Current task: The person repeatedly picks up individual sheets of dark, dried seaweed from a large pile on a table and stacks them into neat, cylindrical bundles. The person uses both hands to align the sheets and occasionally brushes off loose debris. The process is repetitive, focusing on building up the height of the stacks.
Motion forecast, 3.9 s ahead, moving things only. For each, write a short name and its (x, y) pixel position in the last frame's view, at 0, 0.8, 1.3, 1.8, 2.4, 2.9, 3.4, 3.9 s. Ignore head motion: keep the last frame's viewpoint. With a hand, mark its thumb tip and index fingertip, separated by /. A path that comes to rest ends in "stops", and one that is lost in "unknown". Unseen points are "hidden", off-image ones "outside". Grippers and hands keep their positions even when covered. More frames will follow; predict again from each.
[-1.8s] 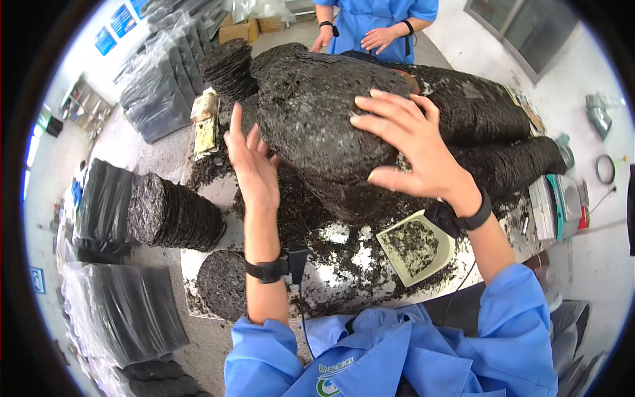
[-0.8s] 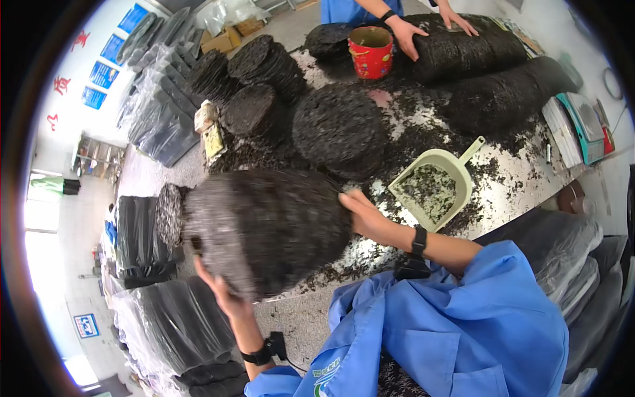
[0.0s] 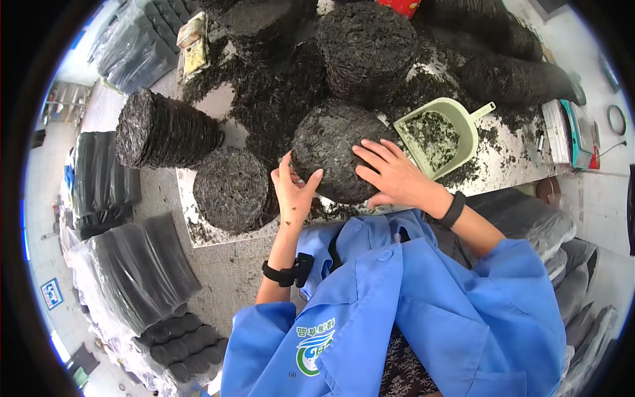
round dried seaweed sheet: (338, 154) (396, 81) (424, 81) (376, 89) (333, 152) (335, 154) (334, 152) (346, 107)
left hand: (318, 174)/(288, 155) (304, 173)/(291, 161) (287, 167)/(276, 154) (285, 163)/(278, 149) (311, 183)/(288, 164) (313, 183)/(290, 164) (310, 180)/(285, 161) (289, 148)/(266, 125)
right hand: (371, 205)/(361, 170) (438, 100)/(440, 85) (461, 101)/(484, 80) (435, 107)/(438, 87) (374, 134)/(380, 133) (368, 137)/(373, 136) (430, 120)/(432, 106) (392, 100)/(407, 72)

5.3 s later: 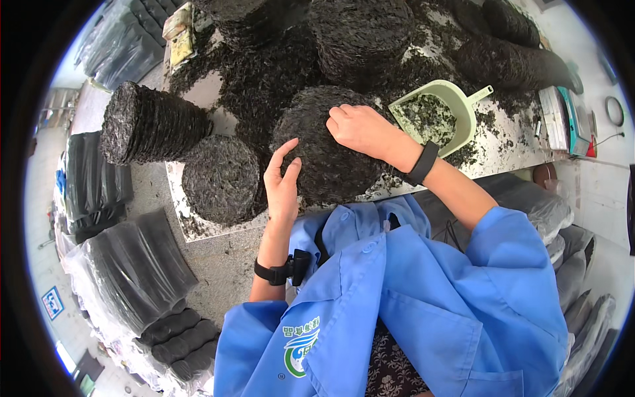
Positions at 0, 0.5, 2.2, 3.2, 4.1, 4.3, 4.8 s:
round dried seaweed sheet: (327, 145) (242, 155) (211, 189) hidden hidden hidden hidden
round dried seaweed sheet: hidden (343, 136) (355, 103) (224, 179) stops
round dried seaweed sheet: hidden hidden hidden (335, 142) (414, 90) (418, 99) (420, 94)
left hand: (300, 161)/(297, 143) (220, 185)/(205, 169) (289, 139)/(280, 135) (195, 197)/(175, 184) (318, 172)/(287, 153) (312, 170)/(282, 153) (290, 155)/(281, 152)
right hand: (341, 130)/(344, 128) (437, 109)/(438, 96) (400, 162)/(404, 136) (357, 161)/(358, 137) (441, 113)/(435, 103) (453, 117)/(455, 101) (417, 150)/(418, 134)

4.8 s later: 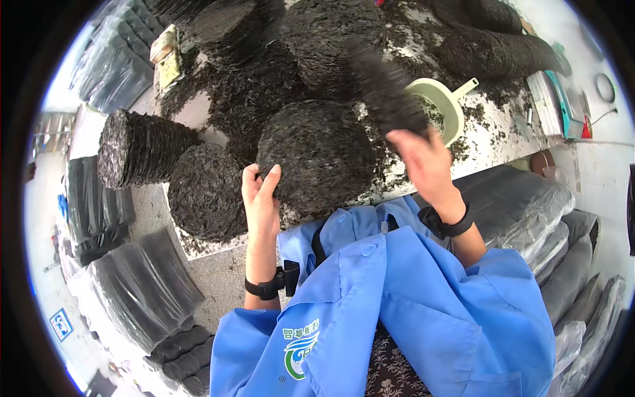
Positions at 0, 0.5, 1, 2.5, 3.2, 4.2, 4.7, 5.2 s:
round dried seaweed sheet: (389, 94) (323, 136) (199, 194) (199, 194) (199, 194) hidden hidden hidden
round dried seaweed sheet: hidden hidden (320, 158) (363, 143) (278, 158) (200, 186) stops
round dried seaweed sheet: hidden hidden hidden hidden hidden (298, 162) (408, 96) (358, 142)
left hand: (275, 168)/(266, 166) (289, 162)/(271, 145) (175, 212)/(154, 207) (341, 192)/(345, 194) (238, 176)/(210, 166) (294, 177)/(284, 151) (267, 185)/(268, 166) (302, 198)/(316, 162)
right hand: (397, 151)/(396, 135) (377, 127)/(396, 89) (341, 205)/(327, 167) (421, 123)/(404, 118) (353, 136)/(351, 124) (349, 197)/(334, 151) (438, 117)/(434, 110) (416, 132)/(398, 122)

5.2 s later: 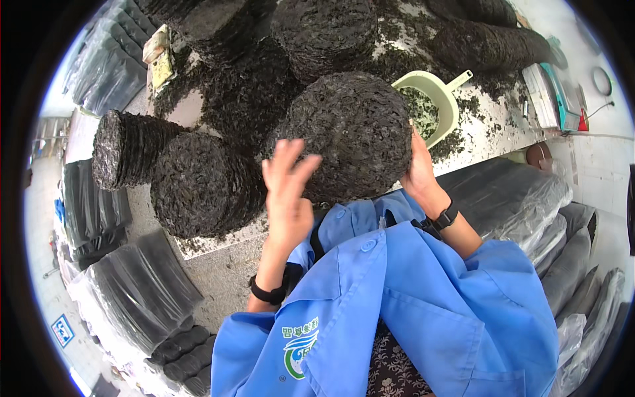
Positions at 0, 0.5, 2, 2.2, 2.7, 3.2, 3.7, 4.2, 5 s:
round dried seaweed sheet: (349, 136) (233, 160) (189, 185) (189, 185) (189, 185) hidden hidden hidden hidden
round dried seaweed sheet: hidden (321, 152) (393, 104) (393, 111) hidden hidden hidden hidden hidden
round dried seaweed sheet: hidden hidden (296, 154) (265, 142) (328, 141) (190, 189) (190, 189) (190, 189) hidden
round dried seaweed sheet: hidden hidden hidden hidden hidden (312, 153) (312, 153) (343, 92) (173, 176)
left hand: (294, 194)/(307, 157) (202, 187)/(177, 181) (267, 188)/(260, 172) (266, 189)/(252, 166) (286, 172)/(253, 152) (164, 210)/(133, 204) (191, 200)/(175, 186) (186, 206)/(170, 190) (150, 234)/(168, 192)
right hand: (409, 124)/(390, 115) (353, 143)/(344, 142) (435, 122)/(427, 114) (436, 123)/(427, 113) (390, 135)/(386, 114) (330, 195)/(310, 161) (340, 190)/(317, 160) (382, 110)/(378, 105) (194, 245)/(190, 200)

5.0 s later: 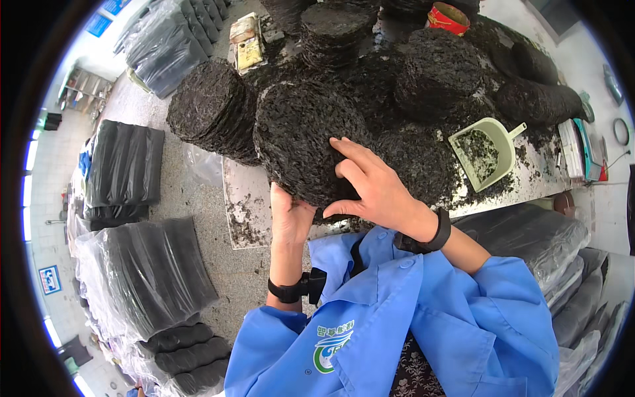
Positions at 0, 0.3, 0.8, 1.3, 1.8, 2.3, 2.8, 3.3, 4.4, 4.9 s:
round dried seaweed sheet: (310, 142) (308, 141) (427, 75) (344, 127) hidden hidden hidden hidden hidden hidden
round dried seaweed sheet: hidden hidden (304, 169) (265, 169) (302, 177) (314, 171) stops
left hand: (273, 190)/(292, 157) (280, 186)/(289, 160) (264, 198)/(267, 178) (240, 210)/(242, 186) (262, 201)/(256, 170) (289, 192)/(299, 159) (289, 184)/(304, 150) unknown
right hand: (329, 216)/(342, 168) (336, 190)/(339, 162) (469, 107)/(470, 99) (389, 127)/(400, 106) (354, 129)/(351, 122) (339, 135)/(340, 132) (354, 145)/(352, 142) (345, 173)/(347, 168) (491, 152)/(494, 155) (424, 203)/(414, 176)

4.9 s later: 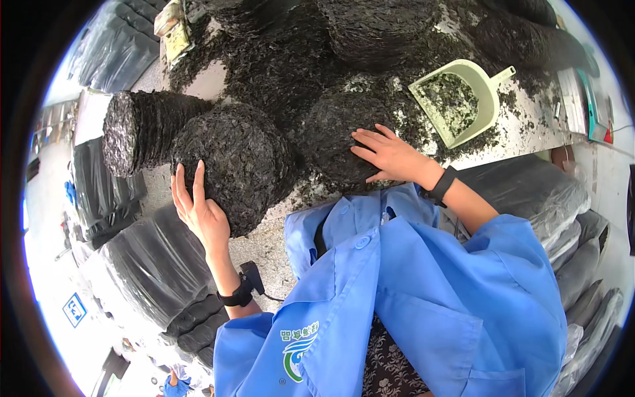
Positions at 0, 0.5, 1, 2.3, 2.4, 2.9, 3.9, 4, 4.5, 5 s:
round dried seaweed sheet: (347, 137) (272, 113) (238, 154) (215, 167) (216, 166) (209, 167) hidden hidden hidden hidden
round dried seaweed sheet: hidden hidden (356, 128) (351, 125) (353, 124) (348, 105) (211, 174) (210, 173) (218, 169) (210, 177)
left hand: (202, 202)/(199, 163) (183, 207)/(206, 180) (192, 196)/(184, 181) (173, 204)/(177, 199) (173, 204)/(177, 199) (172, 204)/(163, 201) (185, 196)/(176, 190) (186, 196)/(176, 189) (184, 198)/(175, 190) (174, 206)/(156, 196)
right hand: (373, 175)/(355, 147) (335, 99)/(328, 90) (357, 180)/(338, 138) (366, 167)/(361, 153) (367, 167)/(360, 152) (380, 141)/(367, 129) (264, 174)/(255, 162) (263, 173)/(258, 163) (334, 108)/(331, 104) (381, 157)/(374, 131)

